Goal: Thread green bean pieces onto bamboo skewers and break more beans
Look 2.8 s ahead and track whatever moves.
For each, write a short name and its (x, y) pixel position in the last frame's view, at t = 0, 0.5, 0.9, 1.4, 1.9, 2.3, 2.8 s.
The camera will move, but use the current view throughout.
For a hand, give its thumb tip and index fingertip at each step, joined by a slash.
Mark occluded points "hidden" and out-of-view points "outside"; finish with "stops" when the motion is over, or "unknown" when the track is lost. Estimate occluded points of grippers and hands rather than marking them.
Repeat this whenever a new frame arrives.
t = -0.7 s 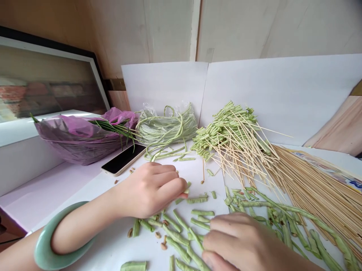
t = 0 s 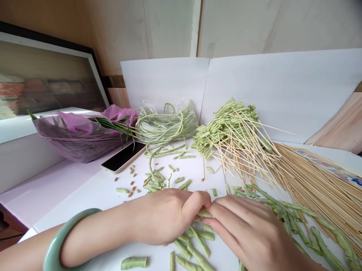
short green bean piece: hidden hidden (207, 269) (198, 198) (202, 202) hidden hidden
left hand: (199, 212)/(206, 210) (198, 213)/(188, 223) (207, 256)/(188, 258) (189, 207)/(210, 190) (200, 210)/(194, 213) (199, 227)/(189, 238) outside/(165, 269)
right hand: (213, 210)/(207, 216) (210, 217)/(210, 230) unknown

